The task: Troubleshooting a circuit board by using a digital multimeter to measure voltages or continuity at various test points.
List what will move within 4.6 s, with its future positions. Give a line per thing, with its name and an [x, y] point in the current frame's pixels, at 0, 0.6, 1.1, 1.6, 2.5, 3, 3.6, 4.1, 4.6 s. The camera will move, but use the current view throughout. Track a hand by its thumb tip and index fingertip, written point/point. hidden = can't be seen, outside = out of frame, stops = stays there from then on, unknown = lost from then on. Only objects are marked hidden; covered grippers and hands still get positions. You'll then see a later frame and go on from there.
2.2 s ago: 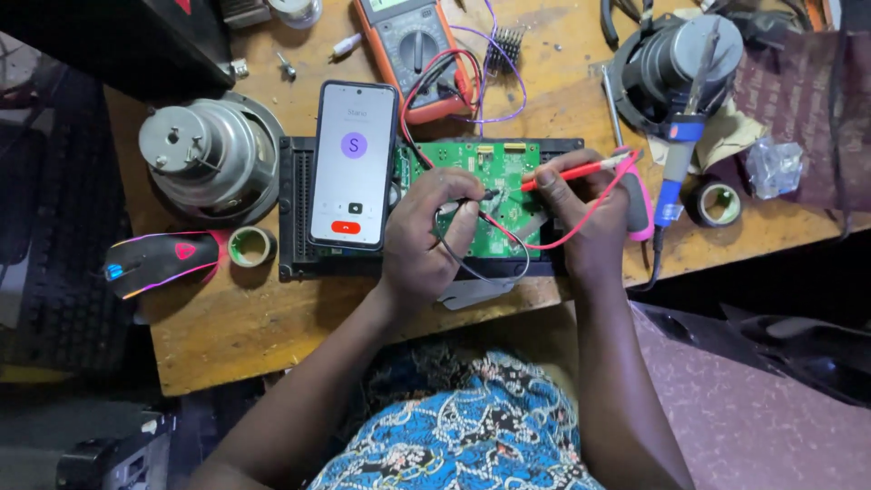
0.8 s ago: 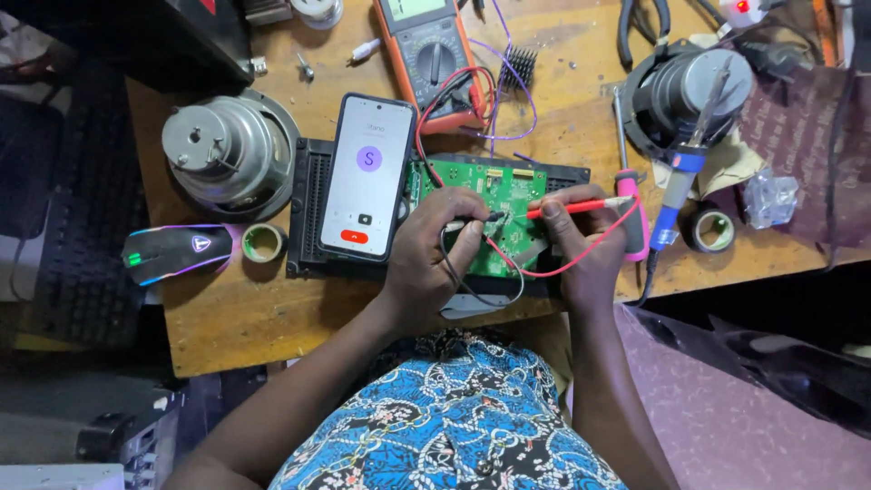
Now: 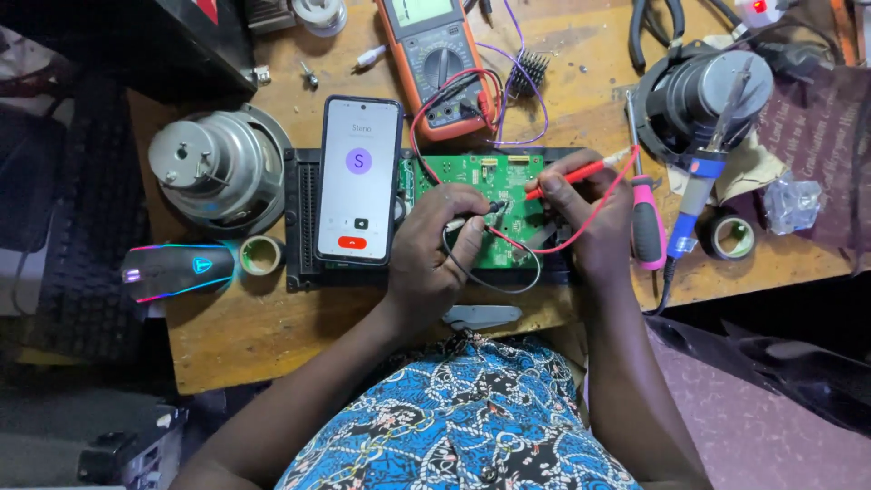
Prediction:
red multimeter probe: [577, 176] [584, 217] stops
left hand: [479, 215]/[486, 210] [474, 195]/[484, 194] stops
right hand: [539, 177]/[543, 182] [553, 201]/[554, 203] [553, 199]/[551, 201] [557, 198]/[558, 198] [546, 199]/[549, 197] stops

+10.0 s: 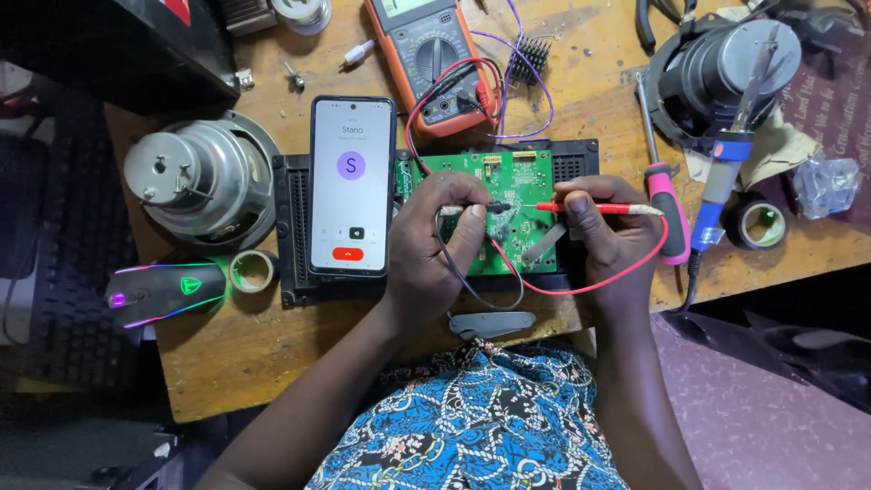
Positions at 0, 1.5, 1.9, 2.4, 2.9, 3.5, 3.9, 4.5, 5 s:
right hand: [569, 192]/[564, 193] [556, 193]/[548, 191] stops

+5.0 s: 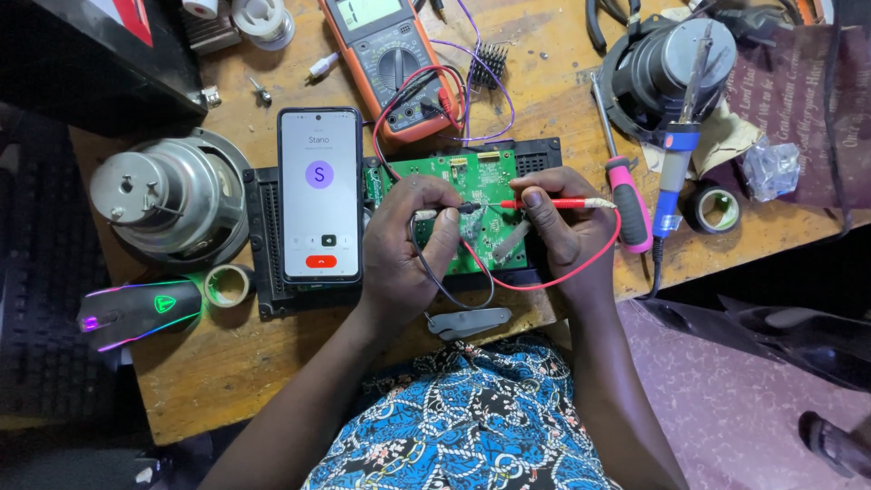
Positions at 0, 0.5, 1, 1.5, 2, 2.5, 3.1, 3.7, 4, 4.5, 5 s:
red multimeter probe: [555, 203] [556, 204] [556, 204] [567, 196] [566, 198] [561, 197] [560, 196] [562, 195] [565, 198] [569, 196] [573, 194]
black multimeter probe: [448, 211] [448, 211] [448, 211] [450, 200] [455, 211] [436, 227] stops
smartphone in dark case: [320, 195] [320, 195] [320, 195] [320, 195] [320, 195] [320, 195] [320, 195] [320, 195] [330, 177] [307, 49] [308, 74]
left hand: [448, 207]/[457, 205] [450, 204]/[458, 205] [448, 205]/[457, 205] [464, 213]/[480, 199] [428, 319]/[480, 251] [250, 244]/[303, 257] [275, 246]/[319, 250] [329, 196]/[282, 150] [376, 196]/[300, 113] [327, 107]/outside [331, 118]/[324, 54]
right hand: [524, 186]/[513, 186] [522, 184]/[514, 184] [523, 184]/[515, 184] [536, 177]/[527, 169] [539, 181]/[527, 173] [536, 176]/[522, 171] [534, 175]/[522, 173] [537, 175]/[522, 173] [539, 177]/[523, 174] stops

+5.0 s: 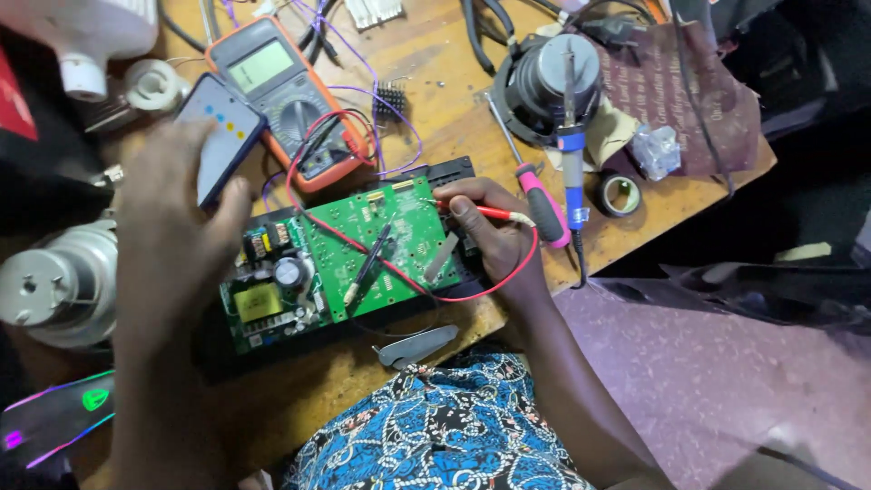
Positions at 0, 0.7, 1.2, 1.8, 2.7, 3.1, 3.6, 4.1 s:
red multimeter probe: [485, 211] [457, 273] [426, 259] [417, 243] [483, 191] [476, 181] stops
black multimeter probe: [369, 264] [369, 264] [367, 250] [333, 257] [328, 229] [376, 223] stops
smartphone in dark case: [211, 140] [192, 151] stops
left hand: [236, 181]/[215, 124] [339, 249]/[338, 224] [355, 229]/[357, 219] [359, 259]/[364, 229] [331, 226]/[343, 215] [386, 228]/[389, 212] stops
right hand: [454, 201]/[439, 198] [427, 242]/[409, 220] [377, 244]/[374, 224] [370, 238]/[365, 220] [452, 191]/[449, 178] [443, 182]/[455, 180] stops

